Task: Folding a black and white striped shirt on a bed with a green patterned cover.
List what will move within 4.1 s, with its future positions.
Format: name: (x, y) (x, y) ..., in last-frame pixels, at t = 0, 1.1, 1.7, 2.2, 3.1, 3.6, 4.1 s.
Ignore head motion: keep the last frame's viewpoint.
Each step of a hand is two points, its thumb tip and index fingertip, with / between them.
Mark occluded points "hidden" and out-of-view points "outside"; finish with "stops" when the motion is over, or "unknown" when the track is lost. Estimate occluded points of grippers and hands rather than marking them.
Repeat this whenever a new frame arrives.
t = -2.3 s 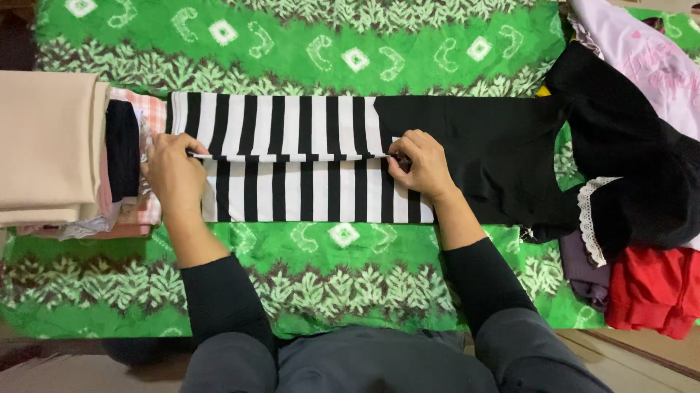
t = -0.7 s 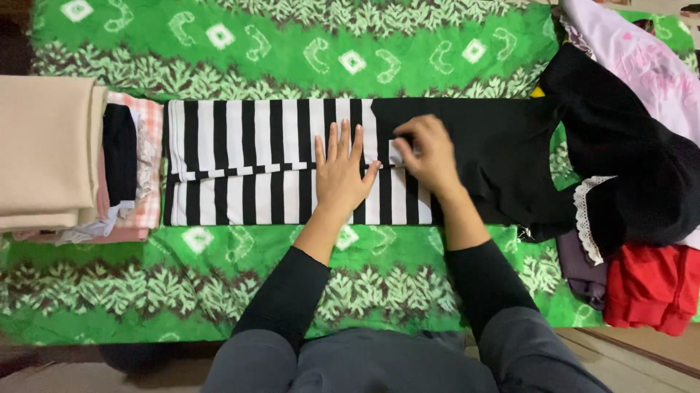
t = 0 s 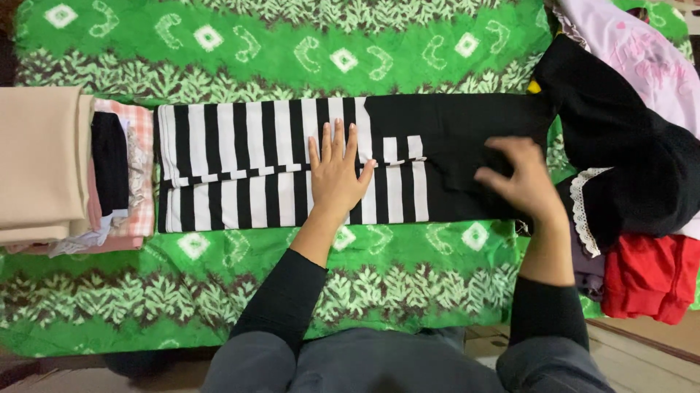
right hand: (485, 166)/(500, 138) (541, 113)/(548, 105) (525, 126)/(533, 118) (519, 157)/(535, 164) (455, 144)/(452, 136) (460, 145)/(456, 127) (559, 103)/(568, 93)

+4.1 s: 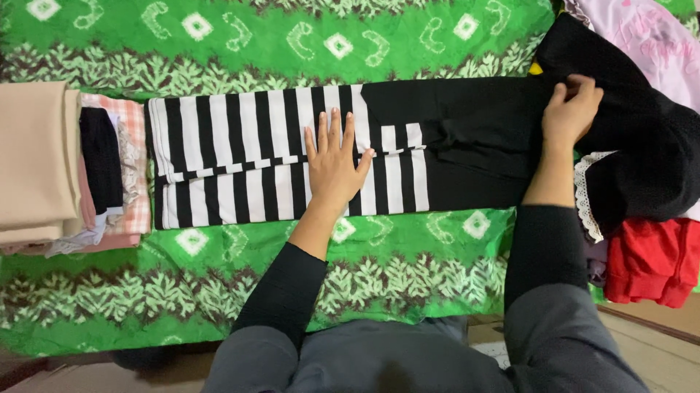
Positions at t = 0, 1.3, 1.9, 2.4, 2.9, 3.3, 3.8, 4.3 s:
left hand: (372, 151)/(349, 114) (369, 152)/(349, 115) (272, 145)/(246, 105) (344, 148)/(321, 105) (225, 136)/(189, 100) (350, 153)/(330, 111) (230, 144)/(191, 110) (357, 154)/(338, 112)
right hand: (560, 89)/(569, 79) (488, 110)/(516, 91) (375, 134)/(392, 99) stops

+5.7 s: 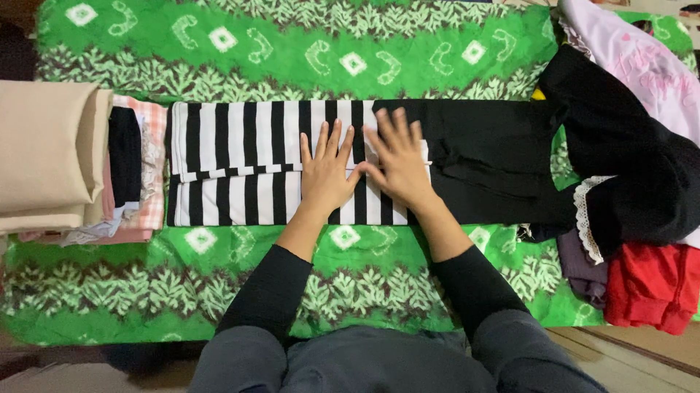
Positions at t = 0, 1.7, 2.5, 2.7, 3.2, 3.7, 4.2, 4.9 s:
black and white striped shirt: (365, 163) (365, 163) (374, 161) (414, 158) (433, 161) (443, 162) (440, 160) (386, 172)
left hand: (367, 163)/(351, 126) (230, 160)/(196, 130) (228, 154)/(214, 143) (334, 161)/(321, 121) (318, 142)/(313, 118) (344, 156)/(327, 125) (356, 171)/(327, 144) (285, 180)/(269, 151)
right hand: (363, 163)/(370, 126) (357, 168)/(359, 136) (360, 165)/(362, 134) (398, 138)/(366, 131) (427, 144)/(422, 141) (451, 167)/(474, 138) (440, 169)/(471, 140) (390, 201)/(409, 158)

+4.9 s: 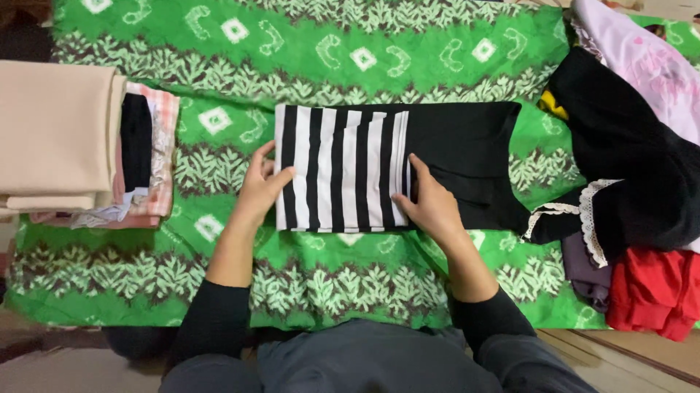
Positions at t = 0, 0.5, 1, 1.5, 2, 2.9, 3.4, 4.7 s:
left hand: (293, 171)/(277, 142) (400, 185)/(393, 145) (345, 124)/(347, 105) (315, 111)/(310, 102) (362, 154)/(349, 118) (299, 131)/(283, 100) (354, 145)/(342, 112) (324, 169)/(297, 127)
right hand: (397, 196)/(418, 153) (399, 106)/(412, 110) (403, 108)/(410, 107) (404, 110)/(414, 104) (397, 112)/(414, 87) (356, 139)/(376, 108) stops

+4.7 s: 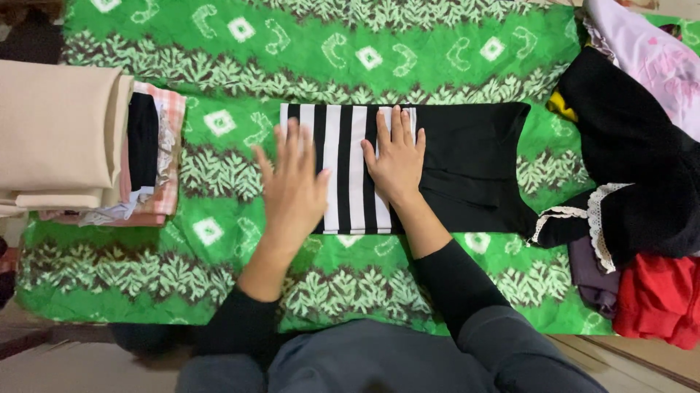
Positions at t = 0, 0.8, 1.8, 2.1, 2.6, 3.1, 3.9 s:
left hand: (329, 172)/(303, 129) (360, 151)/(349, 119) (357, 154)/(350, 119) (361, 150)/(350, 119) (313, 144)/(287, 113) (360, 139)/(346, 104) (324, 193)/(305, 152)
right hand: (364, 142)/(381, 111) (359, 179)/(368, 146) (346, 150)/(361, 114) (371, 142)/(389, 110) stops

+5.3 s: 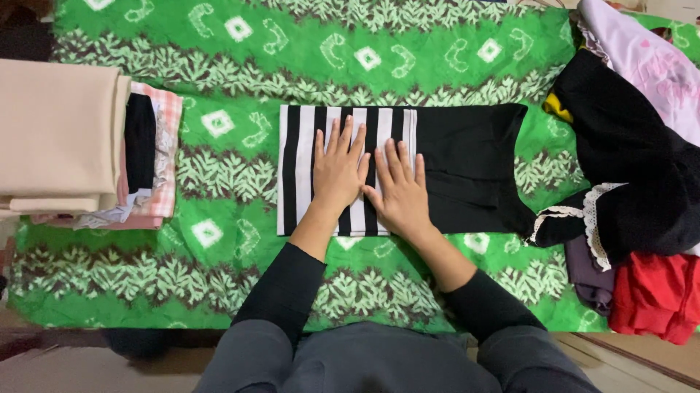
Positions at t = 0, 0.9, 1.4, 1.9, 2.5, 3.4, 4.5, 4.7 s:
black and white striped shirt: (398, 169) (398, 169) (398, 169) (398, 169) (398, 169) (440, 162) (457, 168) (457, 168)
left hand: (367, 155)/(362, 124) (365, 153)/(363, 125) (364, 152)/(363, 125) (365, 152)/(363, 125) (302, 186)/(271, 154) (434, 164)/(439, 127) (439, 189)/(444, 153) (435, 188)/(439, 153)
right hand: (364, 187)/(378, 150) (360, 163)/(371, 133) (360, 163)/(371, 134) (360, 163)/(371, 134) (358, 164)/(371, 134) (471, 136)/(431, 124) (501, 170)/(500, 151) (501, 154)/(524, 130)

